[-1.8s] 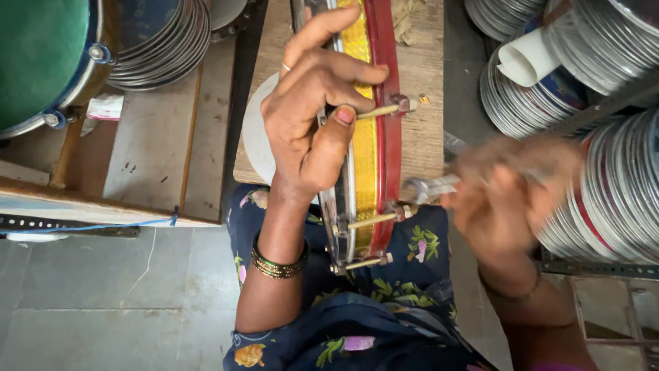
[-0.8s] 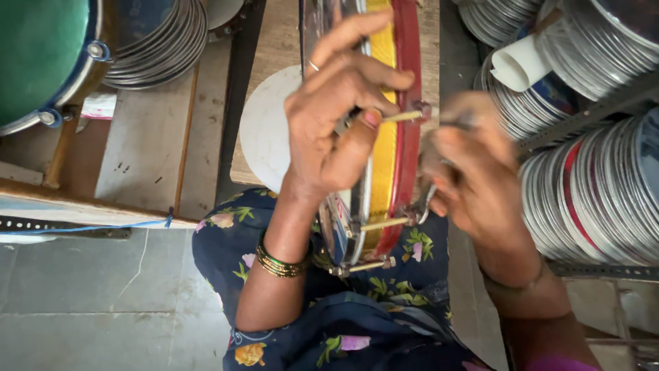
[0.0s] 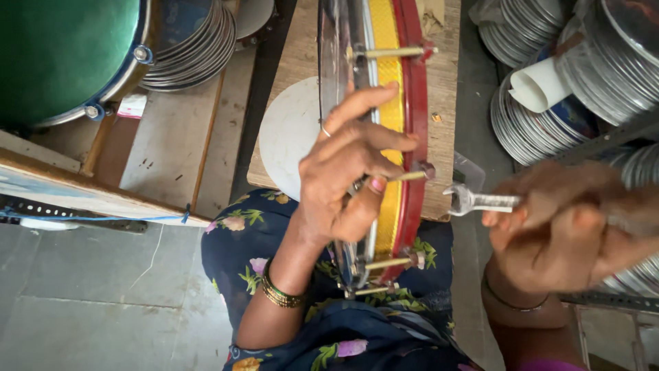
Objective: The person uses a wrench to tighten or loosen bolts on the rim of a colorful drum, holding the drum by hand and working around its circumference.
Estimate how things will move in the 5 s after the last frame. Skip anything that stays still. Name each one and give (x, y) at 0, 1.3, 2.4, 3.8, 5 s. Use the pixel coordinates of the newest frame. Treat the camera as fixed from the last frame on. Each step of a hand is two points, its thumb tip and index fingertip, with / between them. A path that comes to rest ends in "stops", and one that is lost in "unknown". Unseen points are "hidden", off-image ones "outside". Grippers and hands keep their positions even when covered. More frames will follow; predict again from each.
red and yellow drum: (376, 129) (385, 126) (388, 132) (391, 133) (378, 137)
silver open-end wrench: (499, 203) hidden (473, 240) hidden (513, 233)
left hand: (377, 176)/(389, 177) (389, 232)/(388, 220) (384, 234)/(365, 183) (377, 231)/(336, 159) (387, 246)/(338, 182)
right hand: (555, 214)/(611, 192) (418, 129)/(404, 126) (475, 257)/(482, 257) (435, 150)/(419, 149) (499, 243)/(573, 245)

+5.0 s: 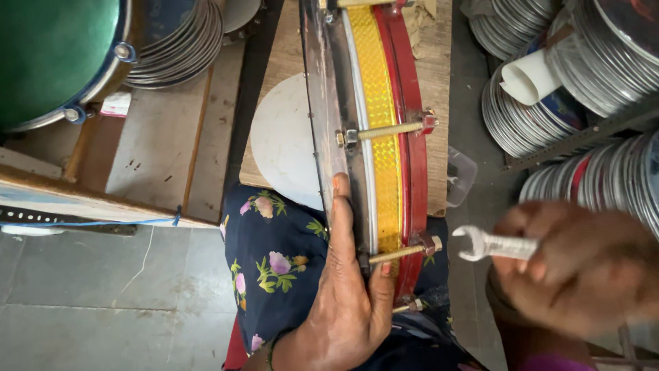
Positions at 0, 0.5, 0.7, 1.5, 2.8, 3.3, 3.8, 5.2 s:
red and yellow drum: (371, 149) (371, 149) (371, 149) (380, 148) (353, 150) (362, 150) (360, 144) (364, 144)
silver open-end wrench: (515, 247) (468, 186) (444, 186) (478, 302) (479, 196) (479, 267) (441, 194) (437, 183)
left hand: (385, 261)/(332, 200) (384, 266)/(329, 205) (383, 266)/(330, 204) (397, 280)/(355, 222) (366, 257)/(309, 195) (375, 256)/(318, 193) (373, 250)/(321, 182) (375, 250)/(326, 186)
right hand: (501, 257)/(579, 260) (449, 199)/(445, 190) (460, 160)/(460, 151) (488, 346)/(499, 337) (528, 146)/(540, 135) (526, 304)/(528, 290) (458, 136)/(444, 123) (467, 124)/(464, 118)

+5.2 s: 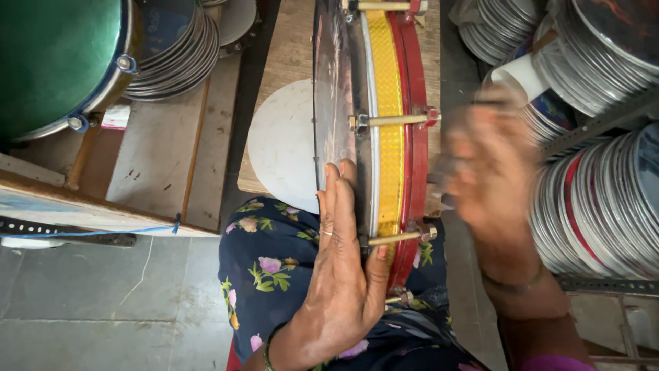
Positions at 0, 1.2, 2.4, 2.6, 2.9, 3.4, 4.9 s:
red and yellow drum: (373, 139) (359, 140) (375, 139) (365, 140) (370, 142) (373, 143) (366, 136)
silver open-end wrench: (443, 180) (497, 223) (493, 243) (493, 246) (461, 266) hidden (465, 258)
left hand: (382, 242)/(336, 178) (369, 244)/(315, 182) (379, 249)/(335, 184) (374, 250)/(331, 187) (376, 251)/(330, 187) (378, 249)/(334, 185) (371, 248)/(321, 186)
right hand: (472, 123)/(469, 117) (558, 213)/(590, 207) (448, 146)/(430, 133) (561, 260)/(533, 258) (509, 309)/(470, 293) (419, 157)/(402, 142) (503, 286)/(474, 255)

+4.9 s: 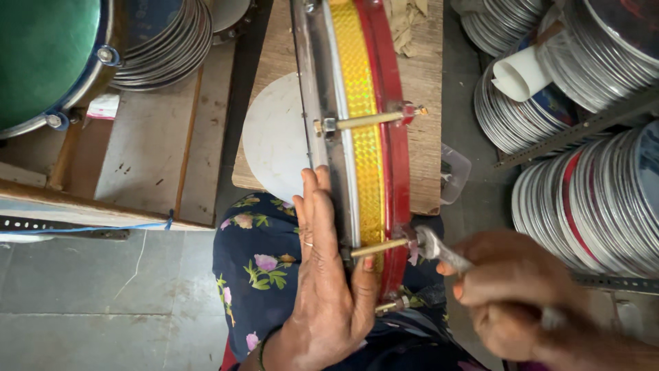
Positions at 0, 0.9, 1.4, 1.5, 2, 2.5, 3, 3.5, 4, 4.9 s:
silver open-end wrench: (461, 265) (466, 277) (418, 229) (414, 232) (462, 270) (462, 272) (441, 214) (423, 243) (448, 267) (428, 246)
left hand: (365, 254)/(312, 192) (368, 264)/(318, 200) (364, 261)/(314, 198) (365, 260)/(315, 197) (364, 263)/(315, 198) (371, 262)/(323, 200) (372, 267)/(325, 201) (370, 253)/(321, 186) (372, 238)/(320, 180) (368, 240)/(322, 178)
right hand: (501, 294)/(471, 263) (485, 306)/(492, 317) (413, 154)/(397, 138) (390, 161)/(374, 150) (526, 298)/(532, 295) (489, 314)/(467, 289) (450, 182)/(446, 160) (406, 246)/(388, 228) (454, 311)/(471, 287) (430, 255)/(442, 245)

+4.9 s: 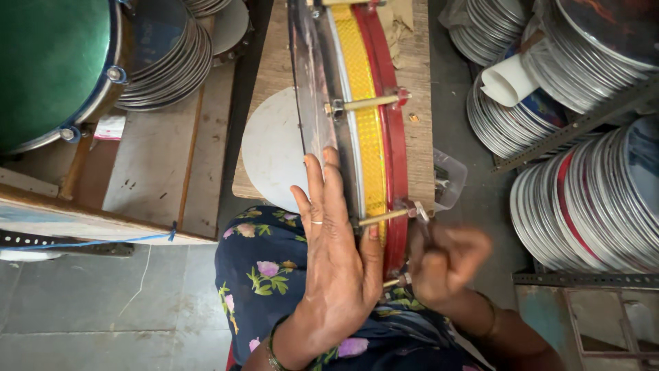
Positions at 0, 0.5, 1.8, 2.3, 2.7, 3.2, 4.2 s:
red and yellow drum: (355, 129) (369, 131) (369, 136) (347, 132) (360, 135) (356, 135) (364, 135)
silver open-end wrench: (428, 235) (454, 184) (414, 207) (474, 235) (410, 197) (463, 242) (439, 181)
left hand: (369, 227)/(324, 167) (383, 242)/(340, 177) (380, 230)/(329, 176) (374, 228)/(317, 175) (374, 225)/(323, 172) (376, 225)/(327, 170) (376, 239)/(332, 178)
right hand: (431, 244)/(442, 234) (498, 89)/(500, 88) (379, 153)/(387, 138) (502, 210)/(521, 198) (382, 97)/(389, 91) (504, 256)/(559, 245) (447, 103)/(431, 100)

